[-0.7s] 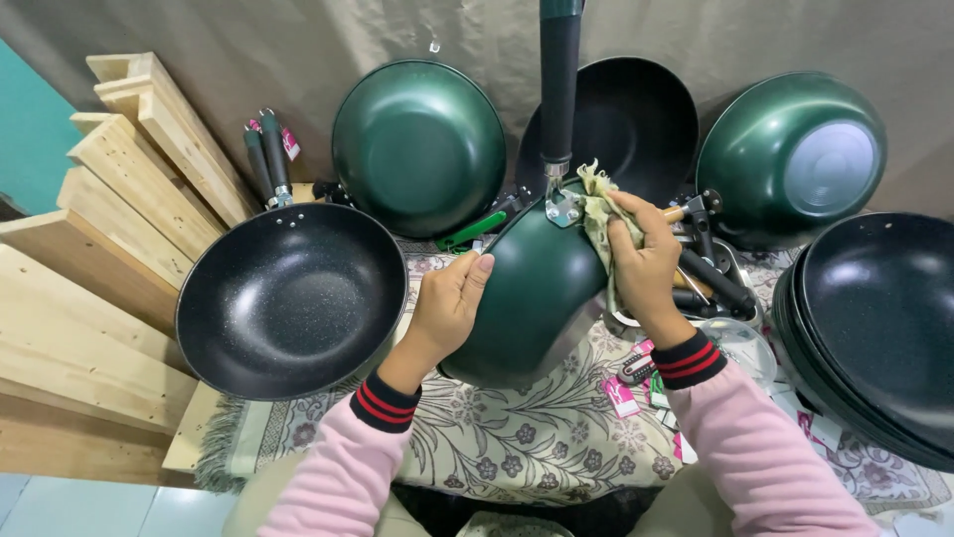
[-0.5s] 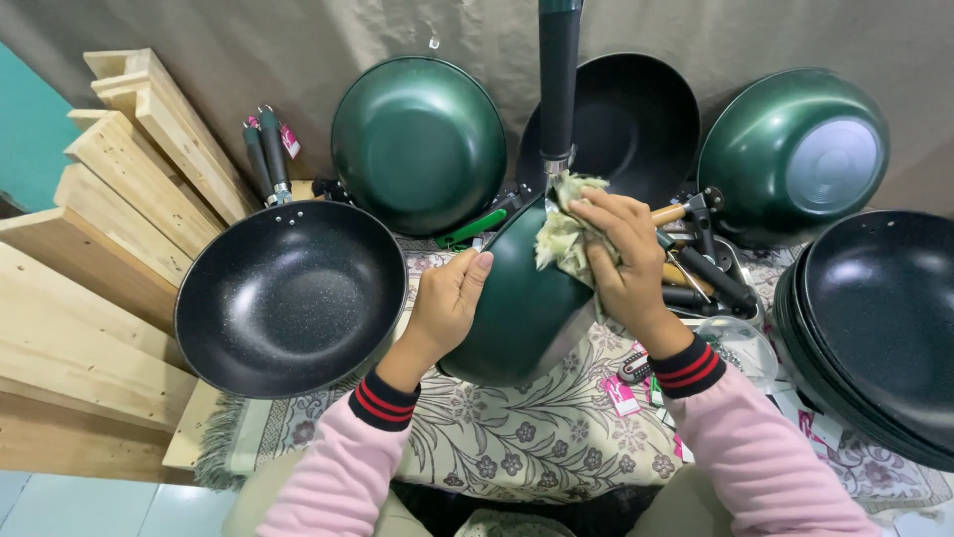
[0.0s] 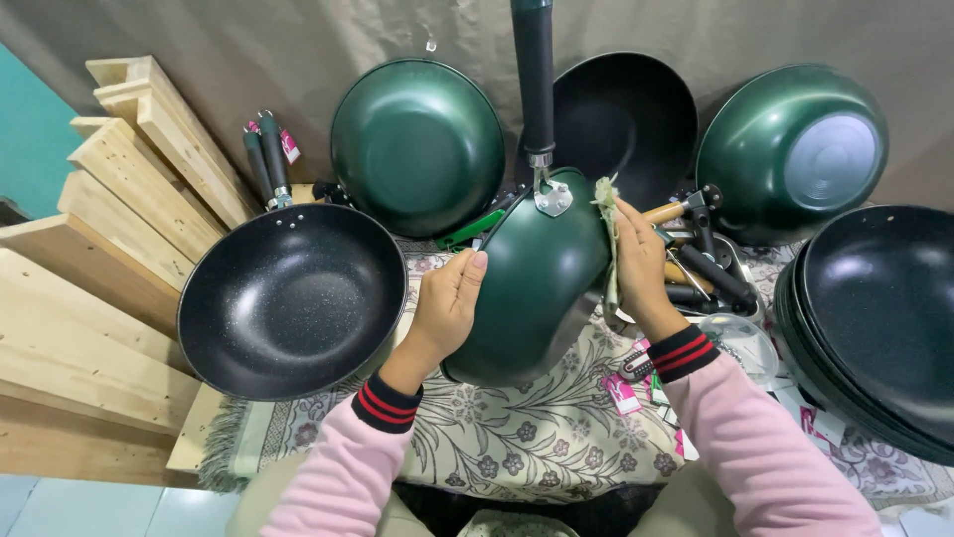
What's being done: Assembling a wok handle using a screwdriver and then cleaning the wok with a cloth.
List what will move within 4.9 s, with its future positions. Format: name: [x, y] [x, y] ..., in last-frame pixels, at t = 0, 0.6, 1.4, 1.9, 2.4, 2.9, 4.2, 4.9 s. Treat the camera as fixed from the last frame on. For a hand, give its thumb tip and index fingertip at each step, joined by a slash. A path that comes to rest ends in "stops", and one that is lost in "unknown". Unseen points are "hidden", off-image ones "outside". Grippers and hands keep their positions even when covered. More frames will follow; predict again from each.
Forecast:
green wok with black handle: [534, 283] [536, 267] [529, 290] [534, 285] [533, 274] [525, 277] [509, 269] [516, 277]
pale green cleaning cloth: [610, 239] [483, 303] [594, 207] [616, 238] [489, 294] [512, 269] [560, 274] [508, 288]
left hand: [477, 248]/[474, 296] [465, 270]/[476, 261] [483, 254]/[476, 300] [479, 252]/[476, 298] [468, 247]/[471, 290] [459, 258]/[477, 297] [448, 238]/[468, 278] [462, 251]/[470, 290]
right hand: [616, 214]/[604, 198] [496, 318]/[476, 307] [605, 209]/[596, 187] [621, 213]/[612, 203] [502, 299]/[491, 262] [525, 273]/[527, 232] [556, 309]/[567, 260] [521, 305]/[516, 259]

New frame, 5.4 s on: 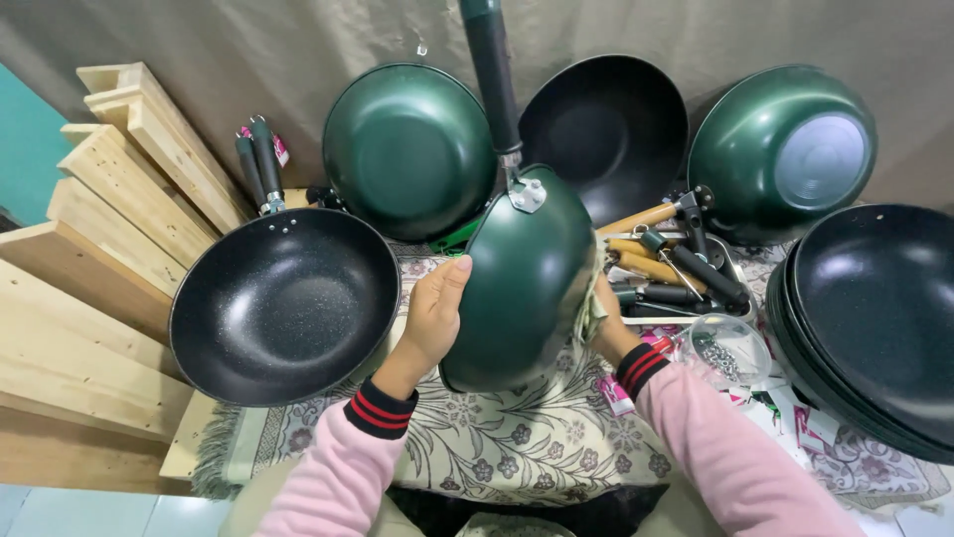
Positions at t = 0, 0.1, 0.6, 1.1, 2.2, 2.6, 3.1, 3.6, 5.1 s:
green wok with black handle: [522, 280] [511, 280] [465, 272] [493, 281] [536, 292] [536, 294] [524, 293] [523, 283] [533, 291]
pale green cleaning cloth: [592, 306] [576, 309] [511, 303] [525, 254] [634, 231] [621, 229] [550, 235] [588, 345] [588, 385]
left hand: [464, 256]/[476, 299] [451, 247]/[474, 290] [409, 259]/[440, 277] [442, 263]/[465, 295] [447, 246]/[444, 291] [447, 242]/[447, 290] [451, 243]/[454, 288] [455, 246]/[449, 293] [449, 264]/[466, 241]
right hand: [601, 249]/[585, 260] [583, 268]/[574, 273] [508, 334]/[524, 284] [539, 279]/[533, 237] [628, 199]/[620, 222] [625, 197]/[619, 204] [566, 239]/[569, 210] [611, 299]/[620, 296] [619, 295]/[586, 258]

